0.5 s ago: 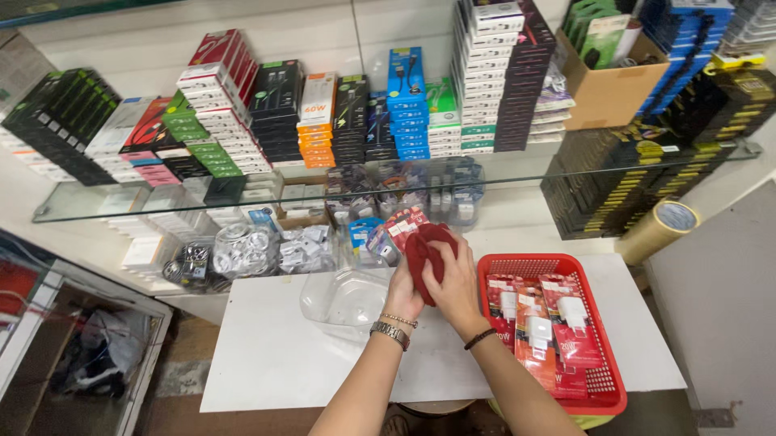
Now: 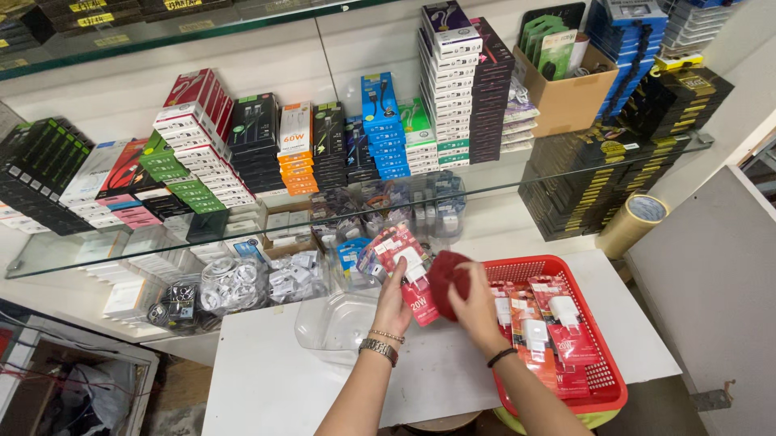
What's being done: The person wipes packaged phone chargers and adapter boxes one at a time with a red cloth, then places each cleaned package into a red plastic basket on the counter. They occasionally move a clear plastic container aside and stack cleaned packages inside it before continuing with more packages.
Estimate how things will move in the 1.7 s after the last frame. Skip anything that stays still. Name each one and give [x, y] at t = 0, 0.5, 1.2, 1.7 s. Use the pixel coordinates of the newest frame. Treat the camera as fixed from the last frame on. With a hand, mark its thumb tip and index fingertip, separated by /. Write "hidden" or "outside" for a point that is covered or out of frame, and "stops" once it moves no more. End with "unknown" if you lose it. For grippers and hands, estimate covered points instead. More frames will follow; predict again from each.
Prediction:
red cloth: [446, 279] [447, 241] [431, 260] [438, 346]
red 20W charger package: [409, 271] [426, 283] [415, 284] [346, 270]
left hand: [400, 259]/[407, 253] [441, 286]/[437, 269] [398, 262]/[374, 247] [350, 278]/[338, 264]
right hand: [451, 279]/[461, 264] [439, 248]/[458, 225] [431, 264]/[420, 256] [406, 275]/[406, 246]

